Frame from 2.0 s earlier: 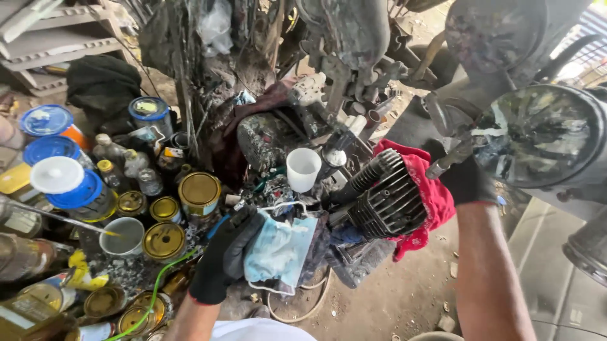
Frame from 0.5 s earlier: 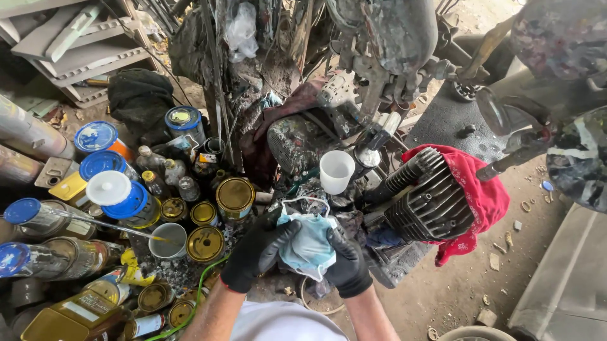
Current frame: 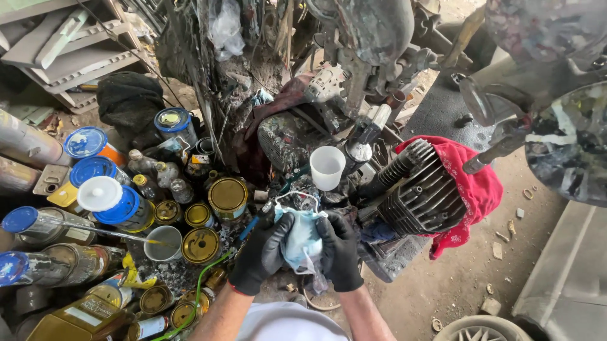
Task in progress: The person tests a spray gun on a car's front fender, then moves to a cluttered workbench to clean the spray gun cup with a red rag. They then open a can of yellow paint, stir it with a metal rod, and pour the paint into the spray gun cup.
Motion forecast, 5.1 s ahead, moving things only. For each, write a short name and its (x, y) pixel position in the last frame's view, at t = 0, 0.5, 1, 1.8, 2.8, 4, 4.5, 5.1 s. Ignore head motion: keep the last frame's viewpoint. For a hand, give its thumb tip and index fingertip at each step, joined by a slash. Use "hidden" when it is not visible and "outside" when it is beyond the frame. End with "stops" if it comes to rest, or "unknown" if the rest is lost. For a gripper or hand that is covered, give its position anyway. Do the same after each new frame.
light blue face mask: (302, 240) (306, 239) (304, 241) (308, 239) (338, 171) (336, 186) (334, 182) (329, 181)
left hand: (291, 229)/(298, 220) (302, 223)/(301, 225) (292, 216)/(293, 223) (297, 221)/(297, 222) (327, 153)/(324, 143) (322, 160)/(321, 158) (321, 161)/(322, 154) (306, 166)/(307, 152)
right hand: (321, 221)/(315, 218) (328, 217)/(311, 214) (324, 220)/(301, 216) (330, 231)/(323, 226) (360, 153)/(359, 156) (360, 164)/(365, 165) (329, 180)/(357, 137) (327, 186)/(348, 142)

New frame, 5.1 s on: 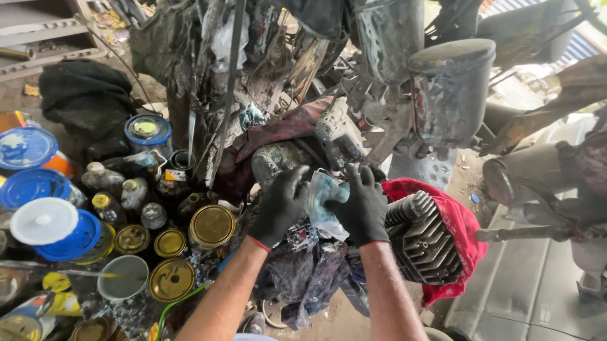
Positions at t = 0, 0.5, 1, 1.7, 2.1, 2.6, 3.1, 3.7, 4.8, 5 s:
light blue face mask: (326, 201) (306, 210) (310, 196) stops
metal stirring rod: (59, 270) (59, 270) (59, 270) (55, 287) (89, 279) (251, 270) (271, 301) (267, 300) (277, 283) (238, 273)
gold paint can lid: (172, 279) (172, 279) (172, 279) (172, 279) (172, 279) (172, 279) (183, 276) (178, 276) (140, 328) (141, 340)
left hand: (311, 188)/(311, 173) (299, 240)/(283, 209) outside (138, 337)/(117, 324) (153, 314)/(135, 301) (172, 297)/(149, 269) (174, 287)/(165, 267) (180, 296)/(162, 268) (159, 334)/(120, 318) outside/(117, 335)
right hand: (327, 206)/(350, 164) (328, 207)/(344, 183) (194, 335)/(190, 304) (99, 301)/(111, 281) (109, 285)/(115, 278) (230, 275)/(228, 266) (259, 304)/(258, 291) (256, 302)/(255, 289) (249, 290)/(248, 281) (222, 279)/(219, 271)

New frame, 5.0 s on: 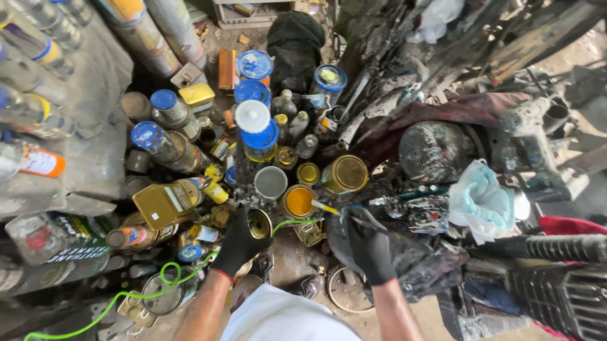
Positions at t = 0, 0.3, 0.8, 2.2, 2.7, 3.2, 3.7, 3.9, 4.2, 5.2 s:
metal stirring rod: (365, 224) (350, 209) (343, 207) hidden (339, 204) stops
gold paint can lid: (258, 224) (242, 231) (244, 219) (363, 176) (353, 164) (351, 167) (353, 168) (355, 170) (361, 171) (362, 168)
left hand: (270, 237)/(252, 210) (258, 245)/(234, 213) (257, 235)/(232, 201) (354, 176)/(359, 164) (292, 159)/(295, 158) (253, 138)/(246, 135) (261, 172)/(257, 171) (255, 177)/(251, 174) (251, 153)/(250, 154) (242, 63)/(241, 73)
right hand: (348, 220)/(347, 212) (319, 201)/(322, 201) (316, 208)/(316, 205) (370, 203)/(400, 159) (344, 180)/(353, 146) (345, 183)/(355, 149) (342, 187)/(354, 152) (346, 185)/(362, 154) (350, 182)/(359, 161) (363, 154)/(367, 142)

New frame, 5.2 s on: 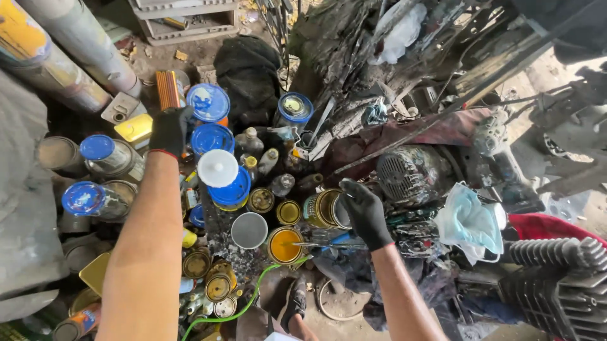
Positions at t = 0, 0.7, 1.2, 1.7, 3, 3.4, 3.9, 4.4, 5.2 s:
metal stirring rod: (330, 245) (330, 245) (330, 245) (330, 245) hidden hidden hidden hidden (291, 240)
gold paint can lid: (343, 210) (344, 224) stops
can of yellow paint: (285, 245) (285, 245) (285, 245) (285, 245) (279, 253) (272, 253) (252, 236) (250, 238) (252, 232)
paint-stained blue plastic lid: (207, 102) (220, 276) (241, 250) (246, 248) (230, 264) (225, 274) (223, 275) (231, 279) (269, 298)
left hand: (193, 111)/(195, 120) (230, 270)/(224, 271) (253, 255)/(253, 250) (260, 253)/(241, 228) (252, 259)/(240, 235) (252, 272)/(235, 244) (246, 270)/(236, 245) (254, 273)/(237, 249) (278, 289)/(275, 259)
right hand: (342, 197)/(344, 183) (303, 306)/(301, 288) (291, 335)/(288, 307) (294, 335)/(294, 312) (290, 259)/(268, 239) (282, 268)/(263, 238) (254, 252)/(243, 222) (251, 260)/(243, 241) (293, 249)/(294, 237)

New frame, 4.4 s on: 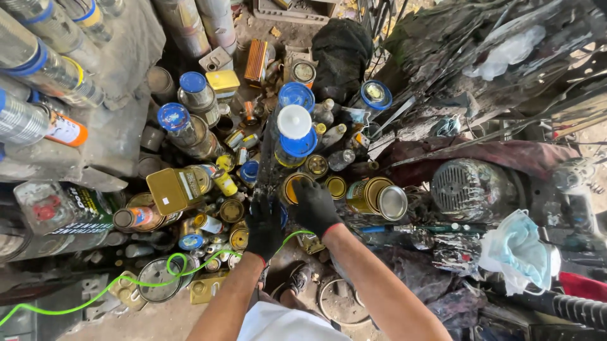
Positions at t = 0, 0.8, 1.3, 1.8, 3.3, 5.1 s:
metal stirring rod: hidden (333, 199) (270, 150) stops
paint-stained blue plastic lid: (272, 216) (300, 238) (322, 212) (325, 208) (225, 239) (237, 158)
left hand: (285, 227)/(277, 200) (305, 245)/(311, 216) (331, 228)/(332, 196) (331, 223)/(334, 190) (243, 249)/(209, 222) (244, 171)/(235, 141)
right hand: (293, 206)/(292, 187) (338, 204)/(340, 195) (339, 214)/(341, 204) (337, 235)/(339, 220) (332, 245)/(336, 232) unknown

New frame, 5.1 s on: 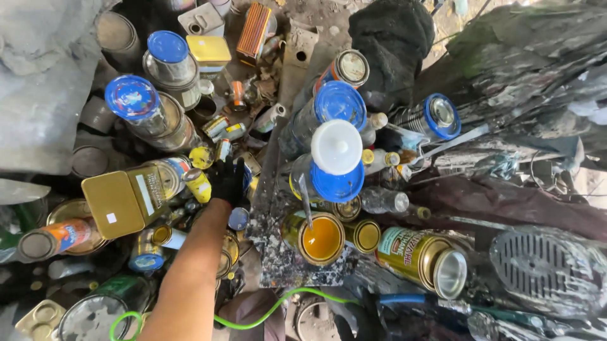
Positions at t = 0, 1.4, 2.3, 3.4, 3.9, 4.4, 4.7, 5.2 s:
metal stirring rod: (305, 203) (353, 248) (345, 238) (335, 237) hidden hidden hidden hidden
can of yellow paint: (319, 238) (320, 242) (320, 237) (318, 228) (317, 233) (323, 228) (325, 225) (326, 232)
paint-stained blue plastic lid: (241, 178) (278, 227) stops
left hand: (247, 195)/(241, 158) (317, 256)/(313, 215) (325, 257)/(314, 213) (326, 260)/(317, 209) (325, 258)/(316, 208) (326, 261)/(315, 211) stops

